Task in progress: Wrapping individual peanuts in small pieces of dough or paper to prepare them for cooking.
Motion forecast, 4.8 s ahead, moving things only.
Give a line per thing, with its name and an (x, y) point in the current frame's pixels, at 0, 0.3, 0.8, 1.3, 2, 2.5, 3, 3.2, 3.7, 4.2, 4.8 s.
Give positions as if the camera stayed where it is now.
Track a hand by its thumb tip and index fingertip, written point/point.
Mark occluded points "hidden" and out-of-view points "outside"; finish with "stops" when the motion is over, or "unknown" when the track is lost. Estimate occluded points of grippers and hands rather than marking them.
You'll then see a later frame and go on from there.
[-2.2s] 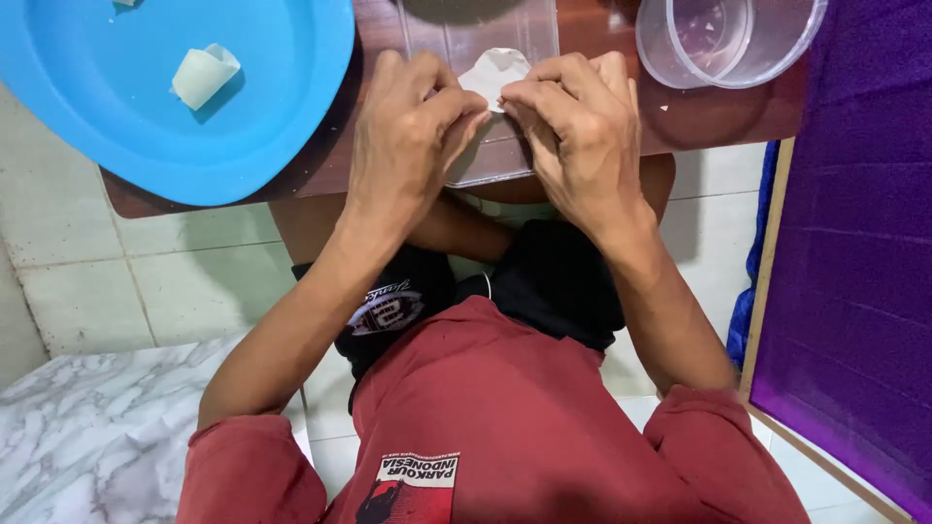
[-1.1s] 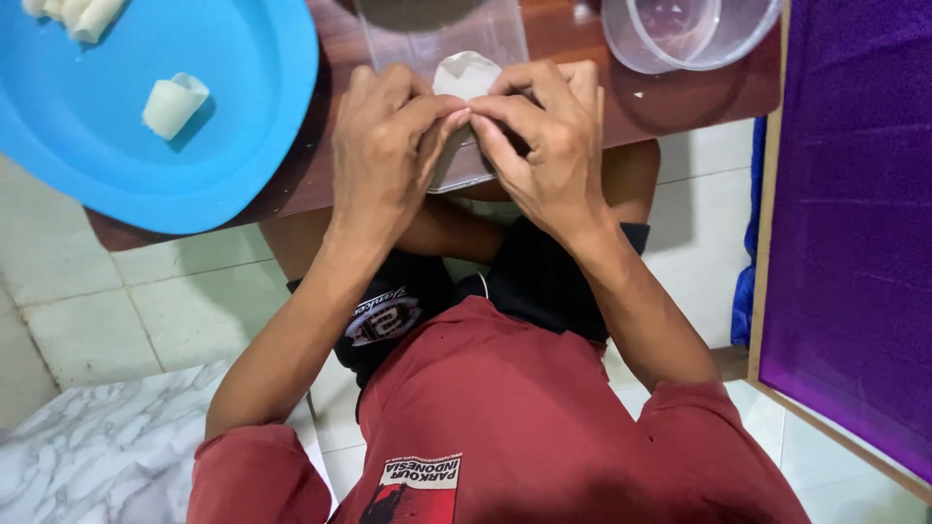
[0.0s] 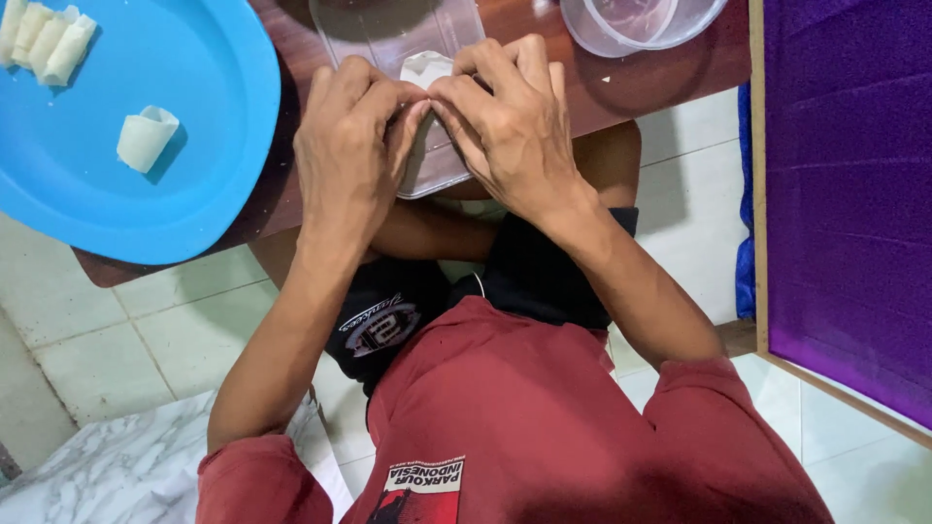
white dough wrapper: (427, 71) (424, 75) (416, 79) (418, 76) (420, 75) (406, 84) (420, 107) (420, 116) (399, 138) (421, 166) (448, 114)
left hand: (425, 100)/(419, 97) (423, 104)/(414, 100) (417, 105)/(406, 107) (412, 101)/(401, 99) (408, 91)/(396, 85) (398, 112)/(363, 51) (426, 139)/(418, 126) (432, 148)/(424, 117) (430, 147)/(416, 133) (447, 196)/(430, 138) (442, 142)/(448, 174)
right hand: (431, 102)/(435, 92) (428, 103)/(433, 100) (426, 97)/(425, 85) (420, 97)/(429, 95) (415, 91)/(426, 82) (426, 93)/(426, 88) (436, 128)/(432, 131) (441, 135)/(433, 146) (422, 158)/(405, 136) (430, 179)/(423, 174) (446, 131)/(424, 139)

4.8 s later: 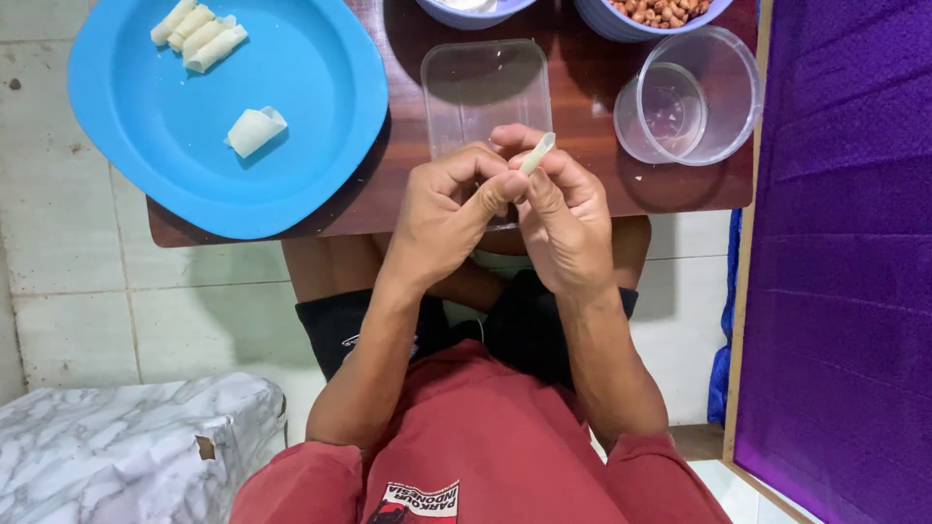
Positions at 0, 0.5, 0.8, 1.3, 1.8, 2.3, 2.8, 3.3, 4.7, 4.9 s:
white dough wrapper: (536, 154) (548, 163) (553, 160) (549, 167) (538, 175) (533, 178) (497, 176) hidden (204, 66) (208, 61)
left hand: (527, 176)/(521, 203) (523, 187)/(526, 197) (527, 191)/(529, 181) (526, 183)/(532, 145) (525, 192)/(538, 166) (521, 195)/(536, 170) (500, 190)/(507, 185) (247, 103)/(239, 96) (197, 72)/(178, 74) (199, 75)/(176, 70)
right hand: (531, 167)/(507, 170) (547, 170)/(526, 169) (556, 166)/(535, 165) (537, 183)/(522, 179) (520, 197)/(512, 194) (512, 203)/(512, 198) (497, 202)/(489, 187) (264, 90)/(272, 89) (217, 56)/(205, 47) (244, 57)/(213, 40)

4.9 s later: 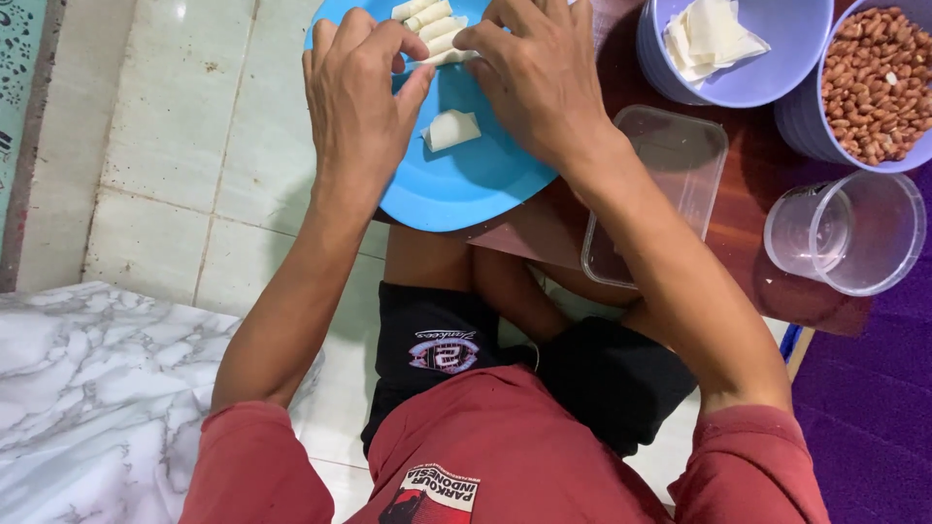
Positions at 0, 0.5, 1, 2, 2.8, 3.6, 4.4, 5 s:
white dough wrapper: (451, 130) (451, 130) (451, 130) (470, 144) (656, 230) (671, 224) (671, 216) (668, 205)
left hand: (424, 63)/(415, 55) (417, 62)/(413, 52) (419, 64)/(410, 56) (426, 103)/(421, 95) (633, 211)/(641, 203) (630, 204)/(645, 177) (637, 245)/(648, 238) (641, 237)/(647, 232)
right hand: (475, 63)/(463, 43) (491, 57)/(481, 39) (467, 48)/(472, 48) (490, 150)/(482, 143) (679, 263)/(675, 257) (639, 271)/(647, 268) (661, 246)/(665, 243) (657, 243)/(655, 226)

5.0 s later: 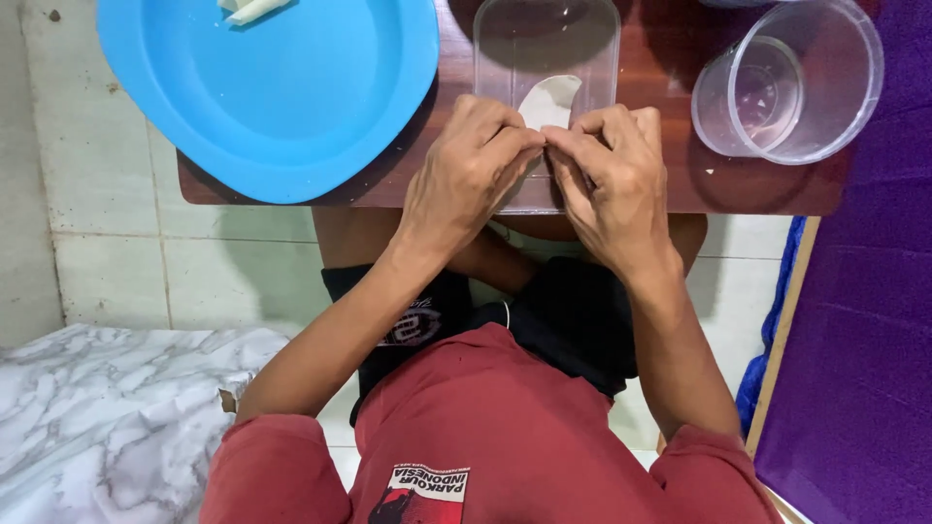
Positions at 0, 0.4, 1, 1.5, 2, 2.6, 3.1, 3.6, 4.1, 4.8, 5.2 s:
white dough wrapper: (548, 103) (548, 102) (546, 108) (551, 106) (549, 106) (552, 103) (555, 103) (553, 104) (555, 109) (550, 128) (568, 142)
left hand: (533, 148)/(534, 140) (538, 144)/(538, 135) (540, 149)/(535, 144) (539, 145)/(535, 141) (540, 143)/(528, 140) (544, 140)/(535, 132) (541, 137)/(541, 125) (538, 135)/(534, 128) (538, 139)/(539, 124) (551, 148)/(556, 103) (561, 167)/(559, 150)
right hand: (553, 150)/(542, 131) (551, 144)/(549, 137) (544, 151)/(550, 145) (543, 142)/(550, 135) (542, 137)/(549, 137) (545, 139)/(550, 134) (543, 131)/(551, 123) (543, 130)/(552, 122) (548, 126)/(560, 125) (558, 145)/(564, 139) (575, 170)/(566, 163)

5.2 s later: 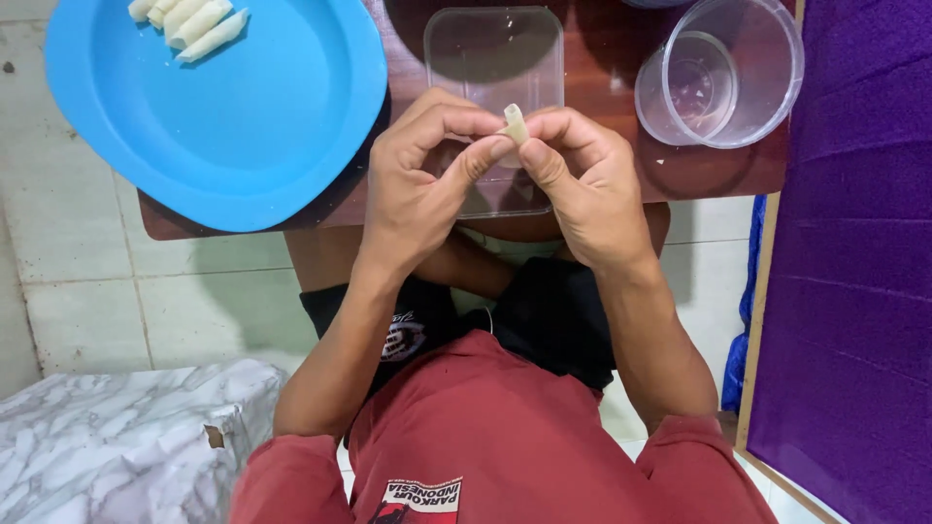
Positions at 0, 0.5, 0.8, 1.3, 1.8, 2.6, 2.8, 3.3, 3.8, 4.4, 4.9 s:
white dough wrapper: (514, 125) (500, 130) (510, 127) (523, 157) (528, 139) (507, 165) (509, 181) (501, 153) (473, 141) (527, 158) (522, 131)
left hand: (511, 151)/(506, 134) (506, 144)/(499, 135) (515, 155)/(495, 137) (542, 195)/(513, 143) (513, 167)/(514, 146) (513, 193)/(501, 141) (520, 213)/(515, 156) (502, 164)/(509, 144) (488, 158)/(493, 121) (525, 164)/(529, 137) (517, 140)/(523, 118)
right hand: (525, 153)/(517, 147) (516, 150)/(510, 149) (523, 155)/(499, 155) (527, 181)/(496, 169) (536, 160)/(524, 152) (520, 194)/(489, 166) (516, 199)/(492, 181) (505, 165)/(496, 150) (496, 146)/(495, 134) (540, 148)/(549, 132) (572, 155)/(566, 124)

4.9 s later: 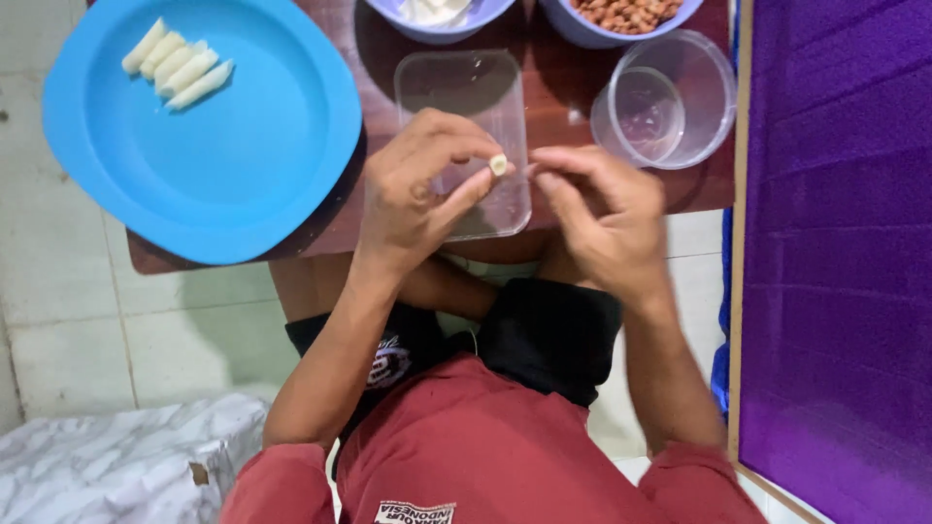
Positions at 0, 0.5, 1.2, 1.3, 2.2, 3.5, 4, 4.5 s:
white dough wrapper: (498, 166) (537, 81) (529, 66) (529, 66) (534, 72) (530, 75) (530, 76) (523, 87)
left hand: (495, 173)/(498, 154) (537, 93)/(536, 77) (528, 86)/(536, 46) (530, 86)/(534, 46) (525, 99)/(543, 50) (530, 101)/(540, 53) (531, 101)/(540, 54) (519, 113)/(531, 66)
right hand: (546, 186)/(538, 158) (587, 3)/outside outside outside (563, 73)/(565, 61) (571, 81)/(556, 60) (582, 78)/(560, 61) (579, 90)/(563, 47)

